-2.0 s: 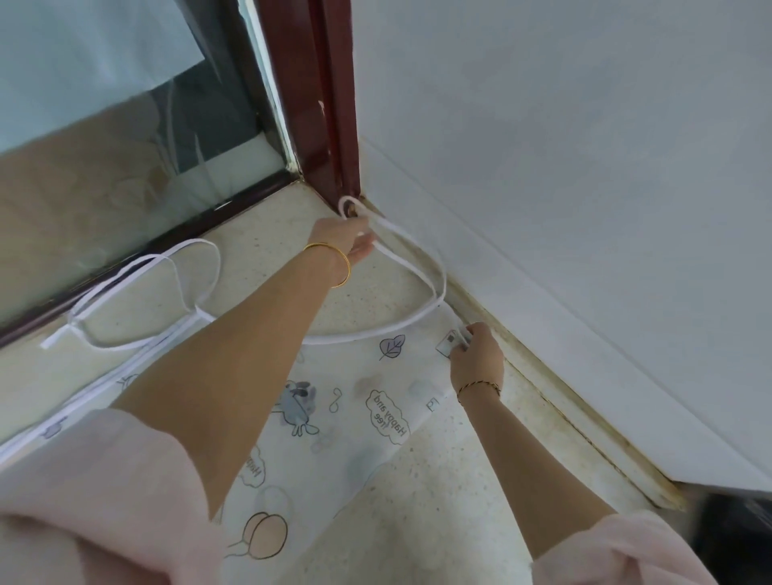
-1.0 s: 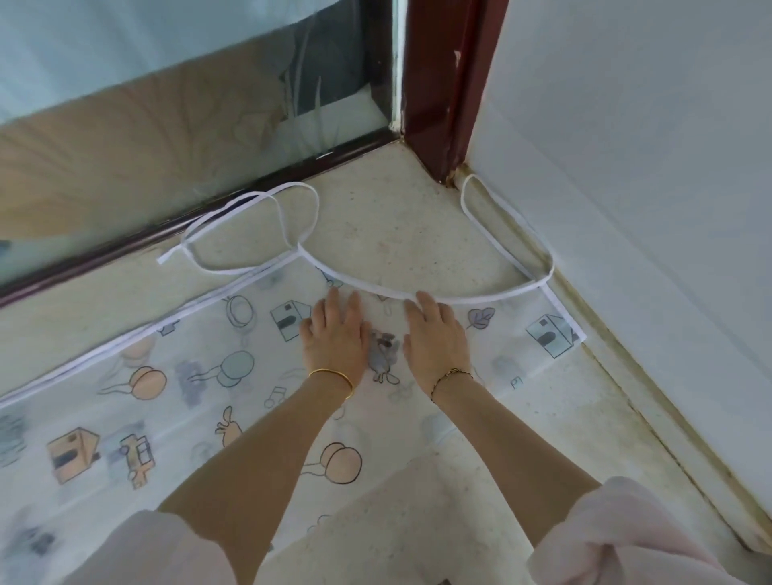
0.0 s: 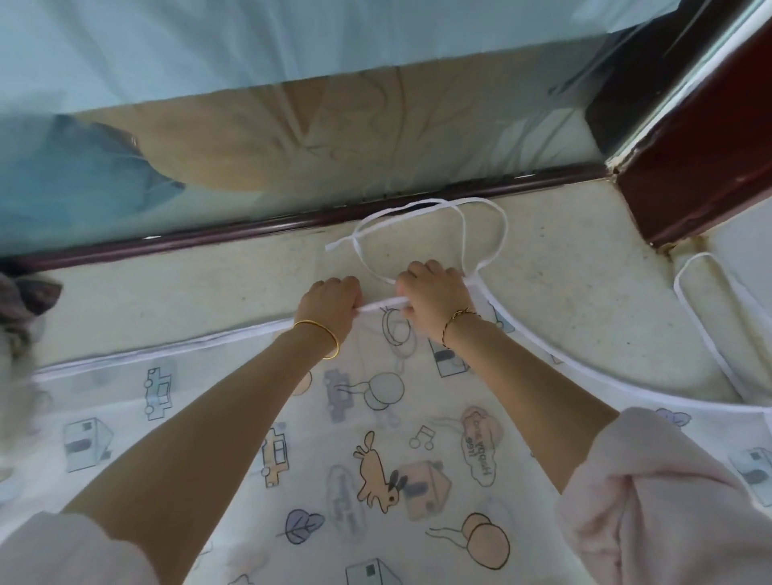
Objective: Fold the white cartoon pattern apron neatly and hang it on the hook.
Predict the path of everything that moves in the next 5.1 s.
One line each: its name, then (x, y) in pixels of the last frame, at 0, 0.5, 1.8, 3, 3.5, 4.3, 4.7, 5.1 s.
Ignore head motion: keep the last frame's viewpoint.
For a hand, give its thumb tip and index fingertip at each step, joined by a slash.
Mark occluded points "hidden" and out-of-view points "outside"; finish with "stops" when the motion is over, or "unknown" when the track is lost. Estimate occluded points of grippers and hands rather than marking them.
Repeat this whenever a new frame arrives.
white cartoon pattern apron: (368, 464) (360, 471) (353, 399) (360, 449) (351, 449) (364, 439) (375, 435) (380, 437)
left hand: (354, 301)/(351, 295) (317, 315)/(308, 305) (188, 342)/(214, 325) (196, 506)/(220, 469) (209, 441)/(219, 406) (173, 419)/(157, 381) (423, 417)/(436, 382) (459, 444)/(472, 379)
right hand: (401, 298)/(403, 285) (379, 298)/(373, 287) (450, 308)/(427, 303) (320, 485)/(323, 421) (281, 451)/(287, 381) (274, 450)/(301, 374) (484, 408)/(534, 375) (510, 430)/(518, 447)

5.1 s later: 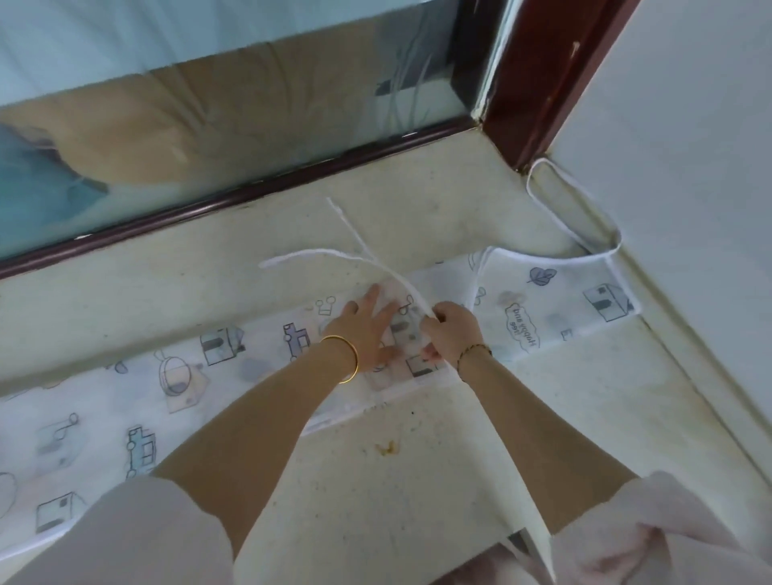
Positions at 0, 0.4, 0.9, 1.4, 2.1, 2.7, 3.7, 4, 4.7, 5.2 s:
white cartoon pattern apron: (326, 356) (311, 335) (318, 337) (328, 336) (328, 325) (324, 328) (332, 327) (308, 339) (282, 361) (340, 288)
left hand: (395, 349)/(395, 296) (381, 321)/(372, 270) (466, 315)/(435, 280) (457, 366)/(438, 310) (444, 304)/(440, 240) (415, 271)/(416, 246) (222, 383)/(228, 345) (128, 415)/(109, 390) (126, 385)/(154, 382) (246, 248)/(260, 263)
right hand: (429, 322)/(434, 329) (549, 368)/(538, 363) (594, 355)/(648, 317) (545, 286)/(559, 285) (521, 226)/(517, 208) (522, 239)/(545, 230) (367, 351)/(388, 319) (268, 416)/(260, 404) (253, 494)/(282, 457) (348, 360)/(359, 388)

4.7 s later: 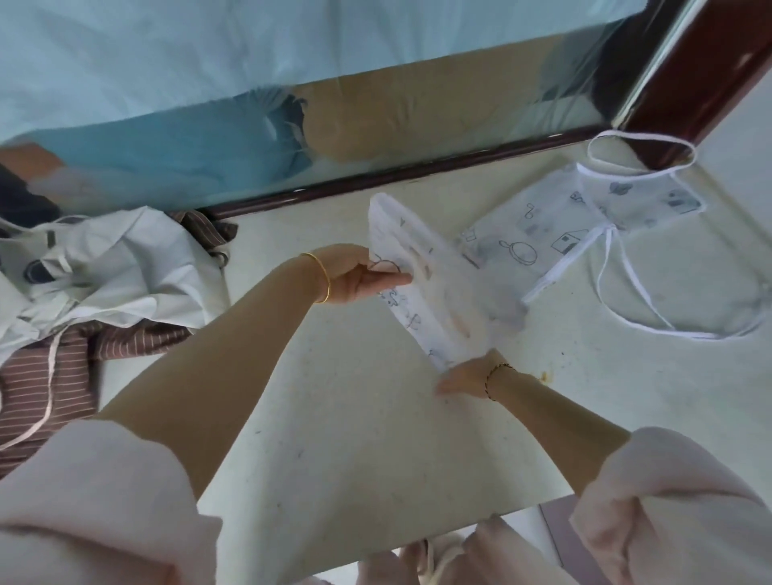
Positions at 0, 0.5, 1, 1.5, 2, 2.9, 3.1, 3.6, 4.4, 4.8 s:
white cartoon pattern apron: (482, 277) (554, 216) (544, 275) (557, 276) (486, 302) (509, 300) (498, 302) (515, 301) stops
left hand: (382, 271)/(401, 272) (490, 179)/(481, 199) (477, 269)/(463, 267) (476, 296)/(468, 301) (405, 265)/(397, 254) (536, 264)/(539, 262) (530, 267)/(526, 264) (532, 266)/(531, 259) (541, 234)/(546, 251) (569, 241)/(578, 254)
right hand: (431, 389)/(447, 371) (544, 278)/(563, 293) (564, 299)/(560, 292) (609, 271)/(629, 267) (578, 283)/(578, 282) (618, 224)/(646, 230) (591, 222)/(622, 220) (617, 193)/(624, 205) (568, 270)/(559, 242) (560, 248)/(560, 245)

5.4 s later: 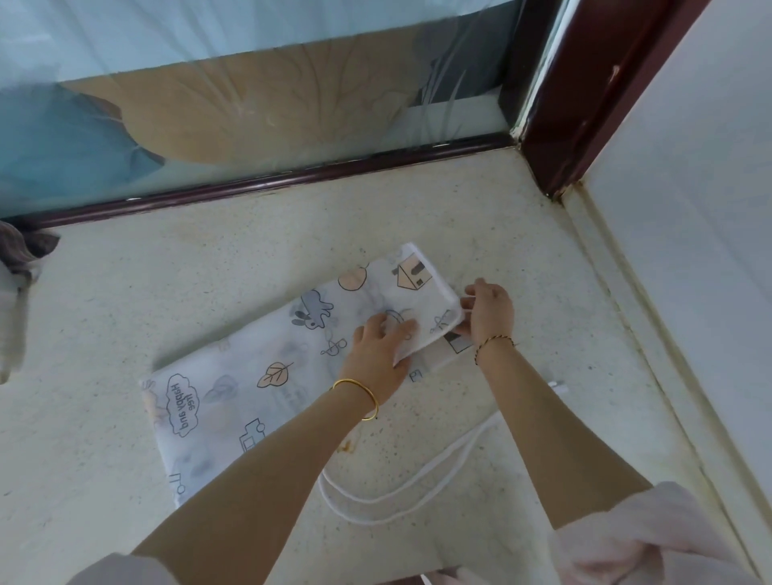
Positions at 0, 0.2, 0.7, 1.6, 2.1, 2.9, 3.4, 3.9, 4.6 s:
white cartoon pattern apron: (316, 362) (317, 362) (328, 358) (330, 352) (343, 363) (372, 369) (370, 373) (365, 353) (364, 354)
left hand: (403, 353)/(409, 319) (391, 369)/(417, 341) (369, 361)/(375, 336) (321, 294)/(310, 289) (336, 293)/(321, 292) (330, 306)/(321, 306) (319, 311)/(314, 311) (296, 348)/(312, 342) (292, 420)/(315, 412)
right hand: (479, 282)/(464, 293) (461, 270)/(445, 309) (464, 304)/(467, 302) (469, 294)/(475, 285) (420, 358)/(430, 333) (443, 323)/(452, 305) (440, 323)/(454, 319) (430, 344)/(412, 338) (434, 363)/(423, 359)

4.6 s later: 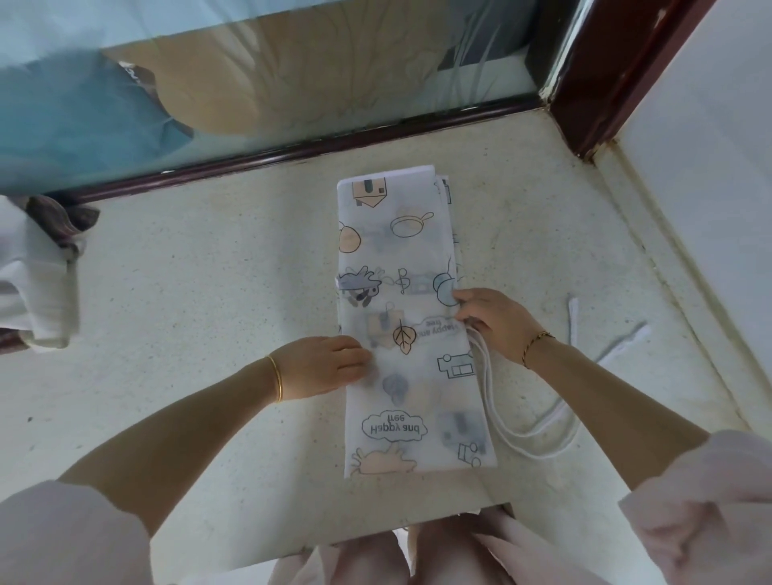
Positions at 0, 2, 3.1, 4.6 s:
white cartoon pattern apron: (404, 314) (397, 256) (397, 266) (405, 165)
left hand: (338, 377)/(361, 368) (381, 256)/(382, 238) (383, 257)/(381, 232) (350, 113)/(353, 107)
right hand: (473, 320)/(461, 318) (438, 296)/(458, 307) (420, 257)/(432, 242) (454, 124)/(447, 112)

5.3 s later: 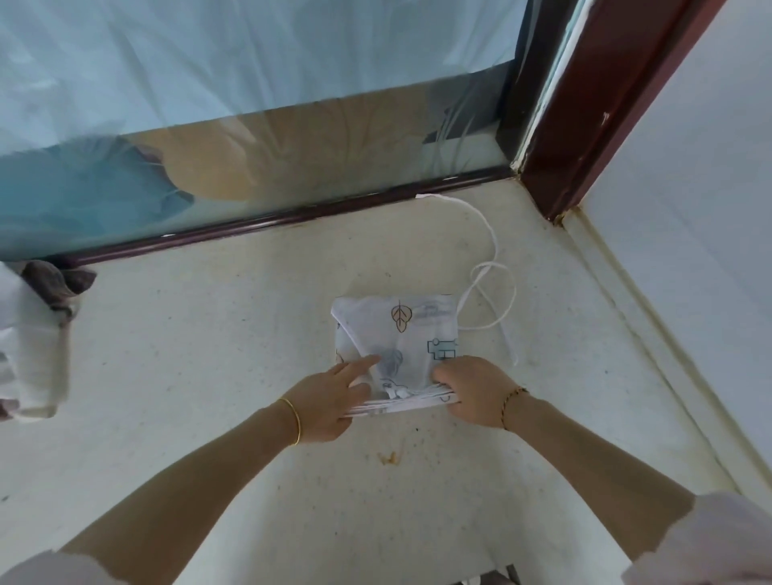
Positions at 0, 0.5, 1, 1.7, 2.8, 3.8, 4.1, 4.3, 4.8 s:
white cartoon pattern apron: (398, 352) (397, 389) (394, 381) (387, 376) (384, 375) (381, 393) (391, 397) (382, 406) (386, 403)
left hand: (349, 416)/(361, 397) (361, 404)/(363, 389) (343, 372)/(339, 373) (329, 361)/(322, 373) (367, 414)/(367, 393) (343, 361)/(332, 354) (388, 383)/(373, 374) (392, 398)/(380, 378) (395, 390)/(382, 383)
right hand: (445, 395)/(443, 394) (447, 372)/(441, 362) (451, 352)/(454, 332) (422, 361)/(430, 344) (427, 401)/(417, 356) (401, 371)/(420, 363) (408, 367)/(429, 352) (414, 376)/(433, 361) (462, 381)/(463, 388)

